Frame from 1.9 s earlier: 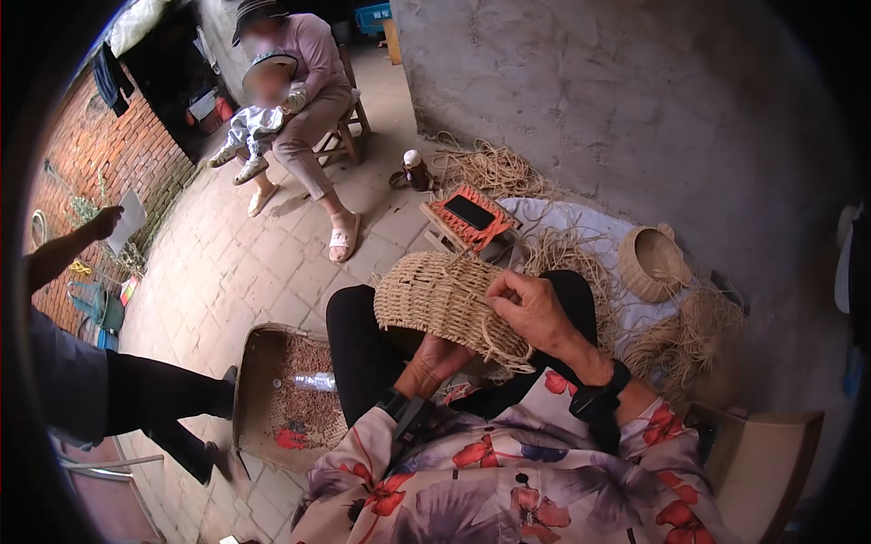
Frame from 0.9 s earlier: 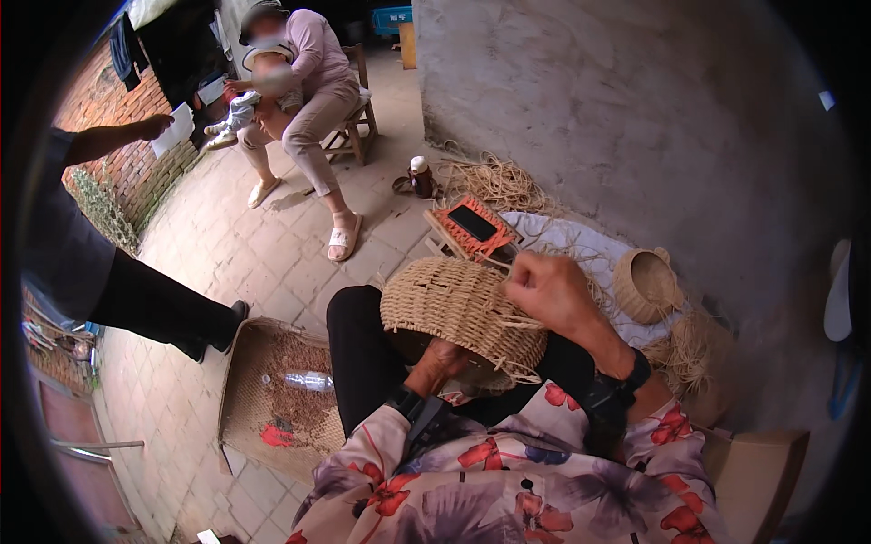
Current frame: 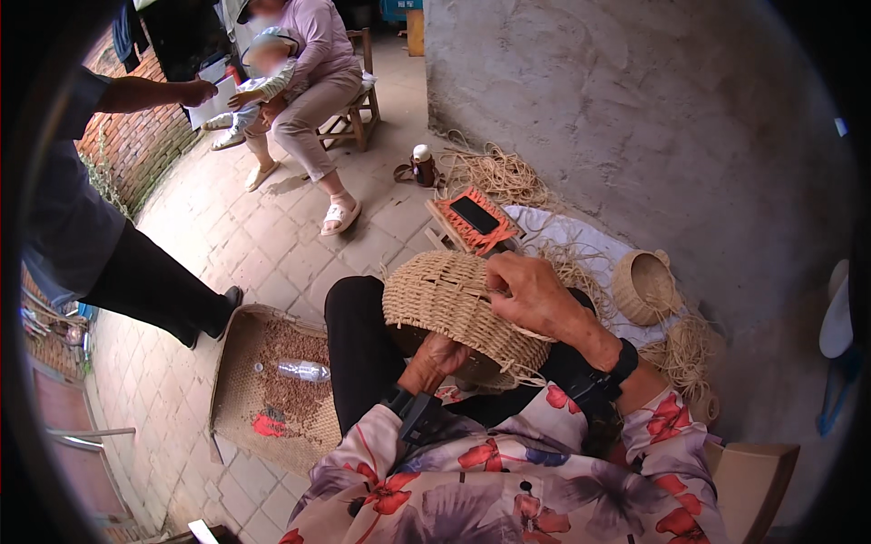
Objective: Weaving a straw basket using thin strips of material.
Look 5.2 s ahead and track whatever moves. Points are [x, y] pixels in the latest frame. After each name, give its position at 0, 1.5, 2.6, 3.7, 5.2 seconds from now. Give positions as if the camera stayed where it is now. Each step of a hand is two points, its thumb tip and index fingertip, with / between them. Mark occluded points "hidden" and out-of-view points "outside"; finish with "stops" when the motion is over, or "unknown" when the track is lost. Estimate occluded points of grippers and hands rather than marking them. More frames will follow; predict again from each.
oval woven straw basket: [460, 307] [457, 309] [477, 324] [471, 319] [468, 318]
thin straw strand: [517, 328] [516, 332] [488, 234] [594, 266] [549, 374]
left hand: [461, 312]/[477, 302] [465, 311]/[489, 305] [495, 277]/[495, 274] [421, 329]/[428, 327] [460, 320]/[487, 320]
right hand: [500, 293]/[503, 284] [500, 300]/[498, 289] [506, 196]/[501, 182] [671, 200]/[658, 201] [525, 327]/[524, 320]

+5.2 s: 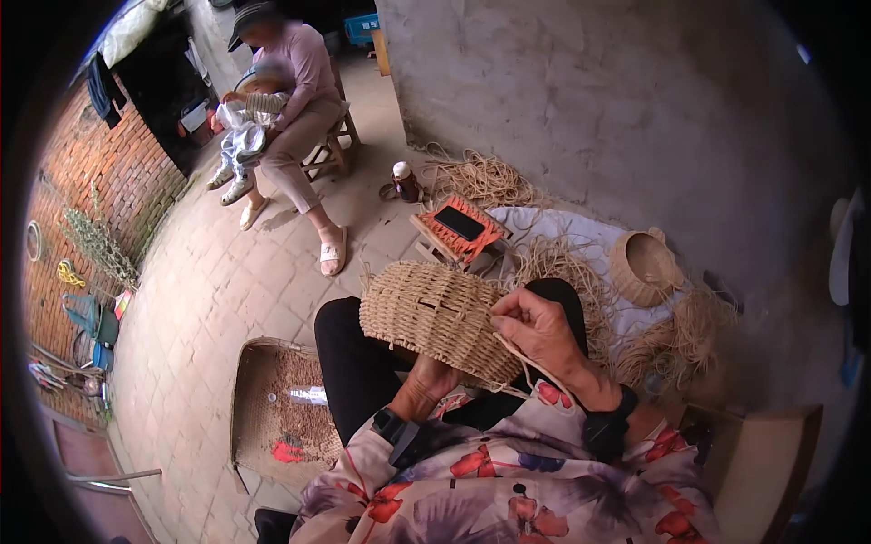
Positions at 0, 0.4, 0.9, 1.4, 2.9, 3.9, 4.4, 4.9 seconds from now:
thin straw strand: [528, 362] [500, 373] [498, 367] [498, 368] [502, 358] [510, 367] [507, 360] [525, 373]
right hand: [497, 318]/[496, 312] [485, 324]/[487, 318] [484, 316]/[488, 307] [480, 318]/[482, 302] [464, 301]/[464, 292] [471, 329]/[468, 321] [434, 270]/[441, 260] [456, 310]/[456, 303]

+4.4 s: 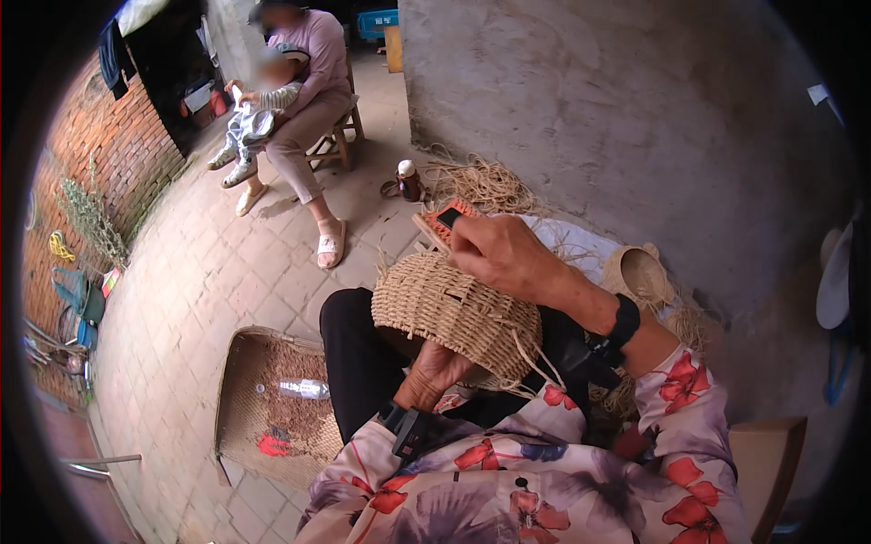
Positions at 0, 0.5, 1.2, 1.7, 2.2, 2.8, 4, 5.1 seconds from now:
oval woven straw basket: [455, 310] [448, 310] [450, 310] [451, 315] [455, 311] [443, 328] [436, 323] [441, 320]
thin straw strand: [525, 356] [540, 370] [527, 346] [335, 210] [356, 196] [572, 267] [469, 401] [494, 383]
left hand: [451, 315]/[475, 304] [454, 316]/[479, 303] [454, 314]/[478, 304] [452, 328]/[476, 310] [410, 299]/[430, 282] [417, 338]/[439, 325] [438, 336]/[460, 331] [455, 363]/[454, 336]
right hand: [460, 266]/[467, 257] [476, 306]/[475, 300] [463, 292]/[468, 284] [343, 222]/[352, 227] [364, 216]/[370, 220] [621, 170]/[604, 165] [481, 345]/[488, 345] [504, 343]/[508, 318]

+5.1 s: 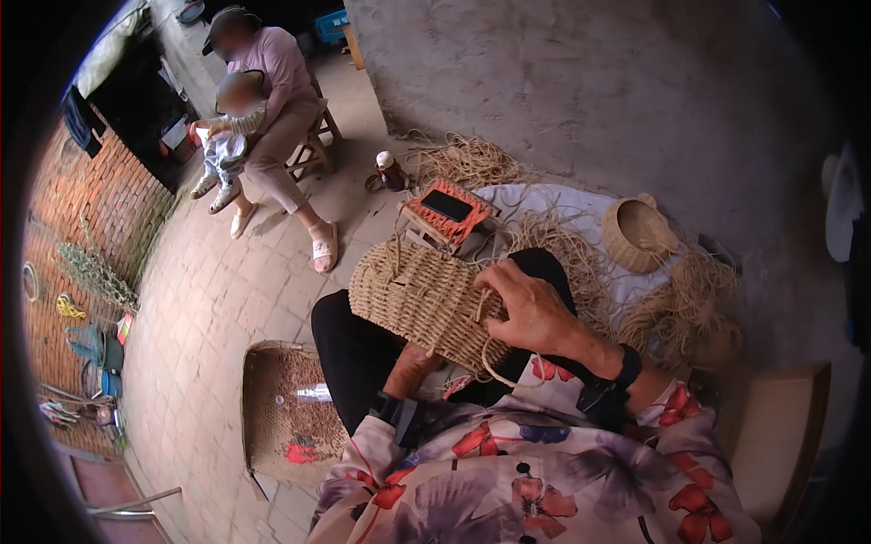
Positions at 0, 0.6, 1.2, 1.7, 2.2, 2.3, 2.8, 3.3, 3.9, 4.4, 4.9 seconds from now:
thin straw strand: [486, 359] [494, 359] [492, 357] [492, 367] [487, 372] [487, 374] [462, 273] [401, 225] [435, 264] [472, 315] [414, 334]
left hand: [454, 343]/[451, 316] [435, 323]/[452, 306] [441, 320]/[457, 303] [437, 313]/[461, 304] [441, 316]/[466, 305] [441, 316]/[467, 304] [436, 310]/[467, 302] [435, 309]/[466, 301] [361, 318]/[392, 295] [392, 350]/[401, 324] [394, 337]/[410, 312]
right hand: [490, 316]/[490, 290] [475, 310]/[480, 299] [478, 305]/[482, 293] [481, 318]/[471, 309] [475, 319]/[475, 309] [475, 319]/[475, 310] [497, 223]/[495, 207] [419, 258]/[424, 264] [438, 287]/[439, 266] [504, 288]/[504, 283] [449, 329]/[448, 309]

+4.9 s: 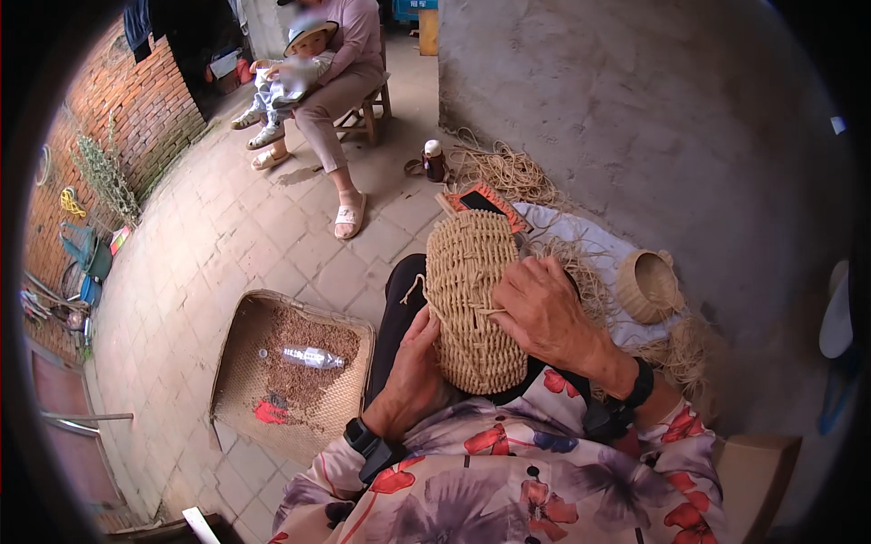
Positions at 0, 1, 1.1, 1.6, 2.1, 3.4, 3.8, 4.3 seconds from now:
thin straw strand: [487, 311] [509, 340] [505, 349] [491, 360] [512, 375] stops
left hand: [438, 315]/[456, 295] [463, 331]/[452, 303] [474, 335]/[470, 302] [491, 328]/[496, 304] [464, 306]/[460, 304] [446, 282]/[436, 292] [451, 284]/[444, 291] [456, 290]/[451, 297]
right hand: [499, 319]/[505, 300] [518, 361]/[530, 356] [512, 372]/[523, 365] [489, 399]/[501, 391] [532, 313]/[543, 313] [490, 332]/[488, 316] [499, 333]/[496, 323] [502, 352]/[500, 345]

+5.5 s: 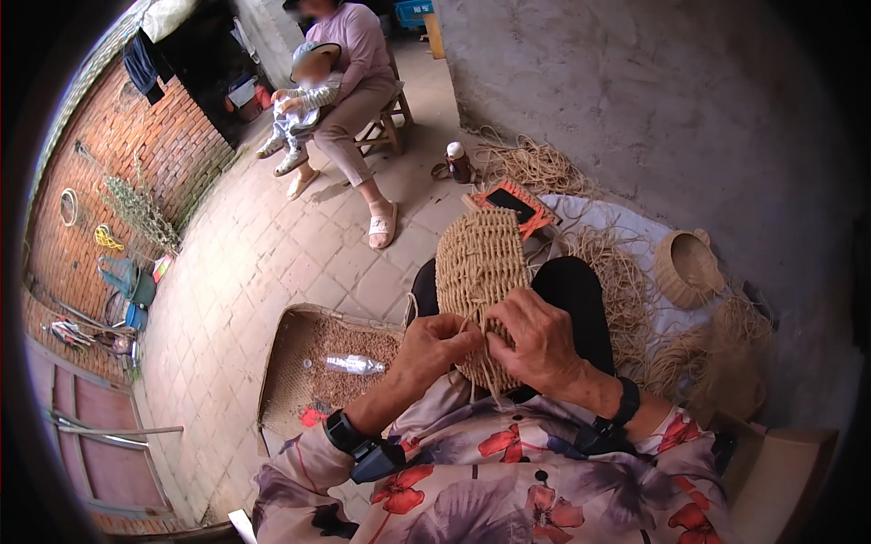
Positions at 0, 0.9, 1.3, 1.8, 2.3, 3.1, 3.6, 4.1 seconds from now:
thin straw strand: [490, 375] [511, 359] [505, 394] [514, 400] [507, 386] stops
left hand: [479, 335]/[478, 342] [458, 332]/[466, 350] [457, 332]/[467, 350] [439, 306]/[447, 324] [460, 302]/[461, 297] [476, 293]/[475, 286] [465, 272]/[465, 264] [473, 287]/[472, 278]
right hand: [497, 333]/[500, 320] [498, 330]/[499, 325] [505, 371]/[504, 364] [495, 402]/[500, 392] [687, 412]/[616, 400] [542, 291]/[537, 300] [538, 286]/[532, 296] [537, 285]/[531, 293]

